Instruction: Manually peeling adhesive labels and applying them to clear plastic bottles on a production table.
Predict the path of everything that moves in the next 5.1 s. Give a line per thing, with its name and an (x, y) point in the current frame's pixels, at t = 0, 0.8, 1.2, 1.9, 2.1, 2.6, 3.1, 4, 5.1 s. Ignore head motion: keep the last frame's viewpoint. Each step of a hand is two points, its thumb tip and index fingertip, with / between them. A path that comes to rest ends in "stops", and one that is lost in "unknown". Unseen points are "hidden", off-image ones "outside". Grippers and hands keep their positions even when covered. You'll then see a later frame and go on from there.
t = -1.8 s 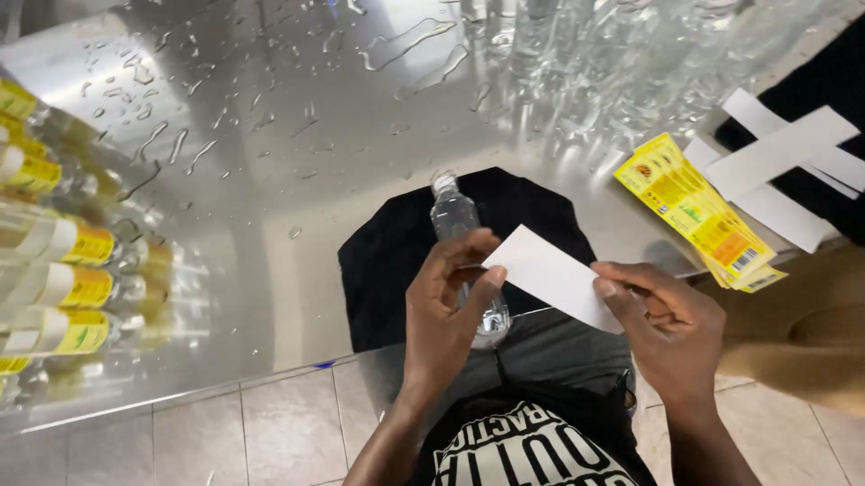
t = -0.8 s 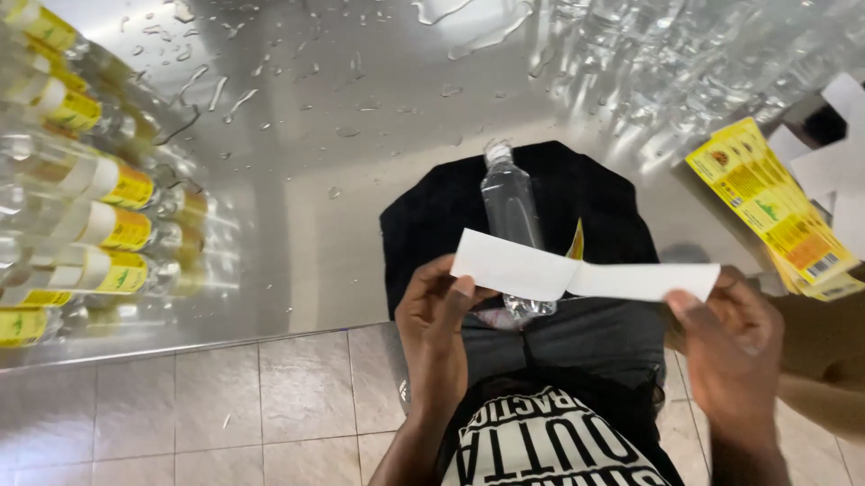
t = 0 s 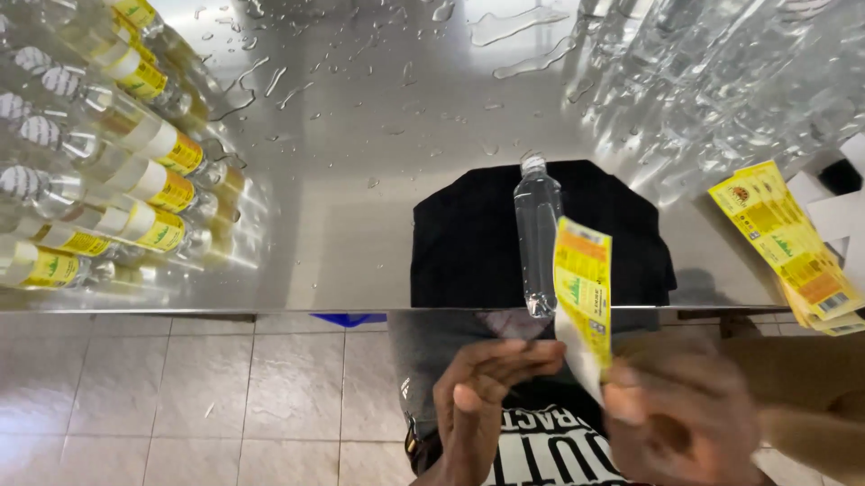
yellow adhesive label: (582, 294) (405, 360) (410, 356) (522, 342) (490, 357) (472, 335) (587, 283) (555, 276) (572, 289)
white label backing paper: (578, 354) (390, 401) (385, 385) hidden hidden hidden hidden hidden hidden
left hand: (465, 393)/(523, 346) (395, 445)/(385, 356) (348, 366)/(388, 346) (338, 310)/(333, 296) (396, 359)/(428, 335) (467, 339)/(455, 322) (541, 394)/(545, 381) (537, 272)/(512, 247) (510, 262)/(470, 188)
right hand: (641, 415)/(617, 390) (423, 387)/(416, 378) (418, 384)/(399, 372) (575, 429)/(597, 418) (545, 440)/(549, 432) (608, 439)/(564, 376) (620, 291)/(635, 287) (583, 287)/(603, 271) (567, 325)/(593, 254)

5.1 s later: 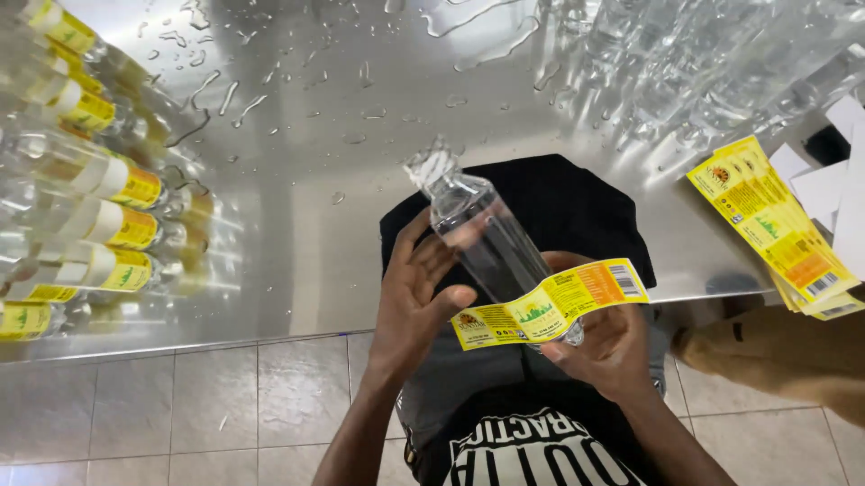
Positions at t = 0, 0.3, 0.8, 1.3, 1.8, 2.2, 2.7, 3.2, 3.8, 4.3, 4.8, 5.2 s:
clear plastic bottle with white cap: (497, 250) (454, 243) (476, 255) (547, 244) (448, 287) (333, 239) (235, 275) (132, 104) hidden hidden hidden hidden
yellow adhesive label: (545, 309) (507, 273) (512, 311) (463, 268) (409, 311) (333, 285) (229, 193) (159, 132) hidden hidden hidden hidden
clear bottle with yellow label: hidden hidden hidden hidden hidden hidden hidden (444, 30) (444, 30) (412, 43) (246, 119) (155, 107)
left hand: (473, 295)/(435, 208) (459, 234)/(407, 198) (520, 287)/(462, 195) (506, 303)/(442, 282) (463, 313)/(422, 270) (345, 310)/(306, 262) (216, 270)/(144, 244) (247, 281)/(207, 279) (242, 281)/(215, 275) (272, 212)/(250, 187) (213, 67)/(152, 32) (130, 94)/(68, 82)
right hand: (544, 345)/(567, 267) (526, 298)/(590, 258) (474, 328)/(501, 222) (487, 298)/(516, 226) (417, 341)/(421, 241) (330, 295)/(320, 220) (264, 307)/(245, 246) (125, 135)/(133, 79) (287, 123)/(279, 82) (393, 88)/(429, 23) (276, 156)/(272, 93) (199, 142)/(183, 84)

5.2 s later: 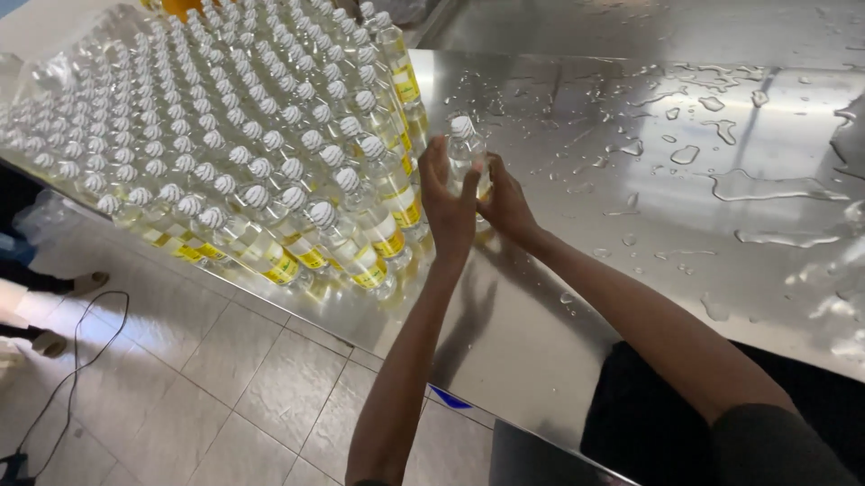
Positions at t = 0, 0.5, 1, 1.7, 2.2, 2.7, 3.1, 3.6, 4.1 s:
clear bottle with yellow label: (469, 169) (411, 147) hidden hidden hidden hidden hidden hidden hidden
clear plastic bottle with white cap: hidden hidden outside outside (826, 223) (778, 434) (748, 428) (766, 436) (766, 436)
left hand: (479, 160)/(439, 136) (496, 382)/(482, 357) (598, 454)/(587, 415) (588, 484)/(581, 454) (704, 420)/(676, 353) outside/(752, 370) (827, 476)/(710, 344) (841, 448)/(707, 333) (655, 483)/(637, 424)
right hand: (464, 199)/(480, 156) (418, 185)/(426, 137) outside outside (843, 227)/outside (853, 363)/(819, 319) (796, 366)/(819, 325) outside outside

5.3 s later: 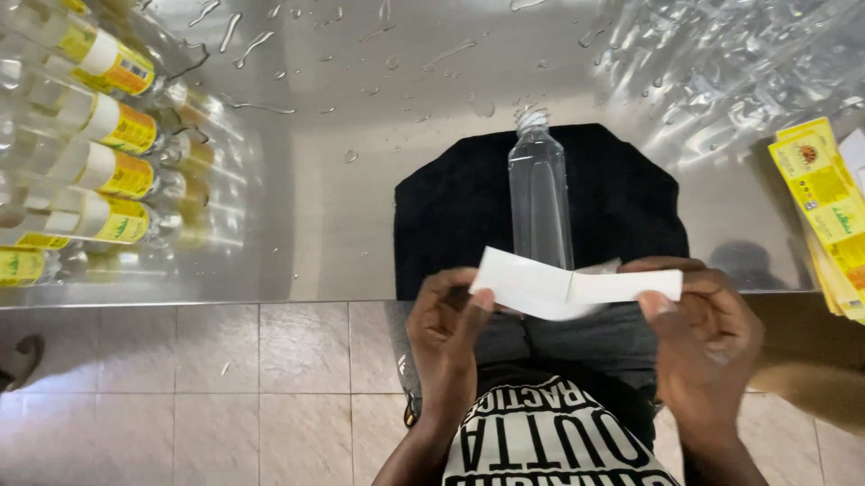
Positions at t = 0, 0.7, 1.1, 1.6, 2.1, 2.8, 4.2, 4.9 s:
clear plastic bottle with white cap: (541, 209) (541, 209) (541, 209) (541, 209) (541, 209) (541, 209) (541, 209) (512, 205)
yellow adhesive label: (581, 286) (531, 340) (429, 358) (324, 414) (479, 370) (467, 376) (551, 236) (573, 287)
white label backing paper: (527, 285) (541, 370) (443, 382) (363, 401) hidden hidden hidden hidden
left hand: (486, 296)/(476, 277) (452, 331)/(429, 310) outside/(396, 410) (326, 400)/(356, 362) (309, 283)/(317, 288) (489, 379)/(465, 357) (519, 259)/(499, 231) (525, 261)/(486, 171)
right hand: (643, 299)/(660, 301) (620, 287)/(634, 280) (502, 340)/(509, 328) (389, 394)/(369, 381) (592, 376)/(565, 356) (518, 410)/(486, 373) (576, 256)/(591, 240) (533, 309)/(612, 225)

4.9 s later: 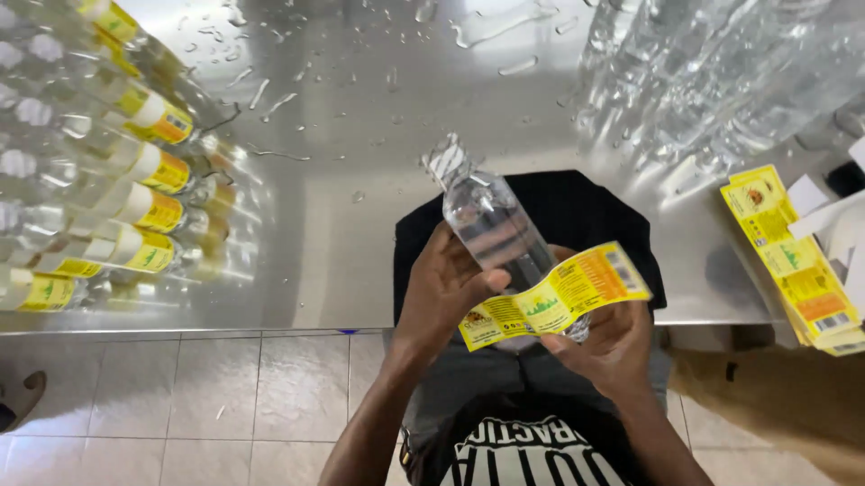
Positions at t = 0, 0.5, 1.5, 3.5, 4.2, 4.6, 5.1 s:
clear plastic bottle with white cap: (503, 240) (480, 240) (513, 267) hidden hidden hidden hidden
yellow adhesive label: (547, 302) (520, 298) (411, 265) hidden hidden hidden hidden
clear plastic bottle with white cap: hidden hidden hidden (641, 17) (524, 248) (537, 244) (537, 244)
left hand: (511, 286)/(479, 211) (516, 277)/(466, 214) (446, 292)/(392, 279) (245, 326)/(179, 326) (463, 289)/(451, 252) (457, 300)/(451, 266) (465, 317)/(472, 295)
right hand: (524, 335)/(591, 258) (504, 320)/(552, 245) (517, 248)/(494, 230) (616, 12)/outside (501, 216)/(505, 191) (640, 215)/(645, 201) (791, 223)/(777, 215)

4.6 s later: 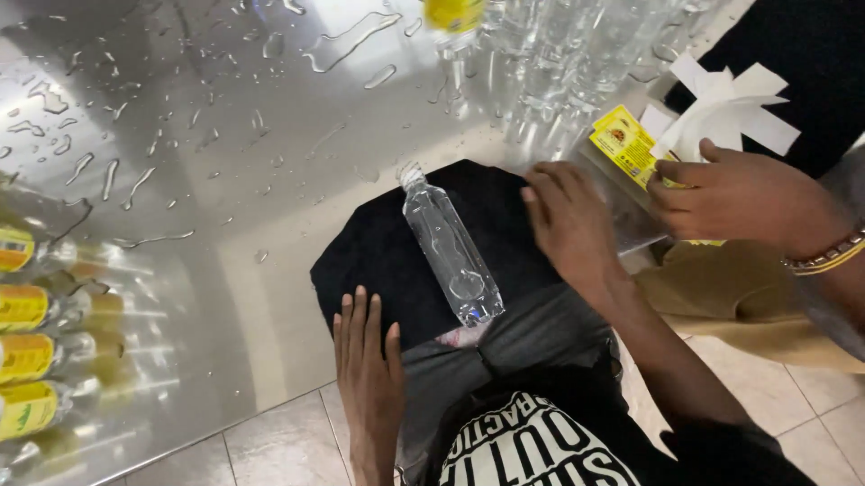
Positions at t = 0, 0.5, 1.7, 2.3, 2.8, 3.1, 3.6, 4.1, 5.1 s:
yellow adhesive label: hidden (659, 156) (479, 302) (491, 302) (455, 371) (413, 381) (382, 373) (525, 364) (424, 378)
white label backing paper: hidden hidden (405, 318) (485, 386) (424, 441) (384, 461) (327, 426) hidden hidden
left hand: (394, 328)/(376, 297) (404, 345)/(402, 321) (342, 337)/(320, 330) (417, 388)/(395, 375) outside/(397, 400) (378, 475)/(355, 427) (275, 436)/(265, 406) (254, 401)/(241, 406) (426, 409)/(403, 389)
right hand: (526, 190)/(527, 176) (644, 159)/(631, 156) (574, 336)/(570, 326) (545, 281)/(548, 265) (453, 423)/(440, 407) (417, 439)/(403, 429) (443, 372)/(435, 357) (547, 337)/(527, 322) (485, 406)/(477, 386)

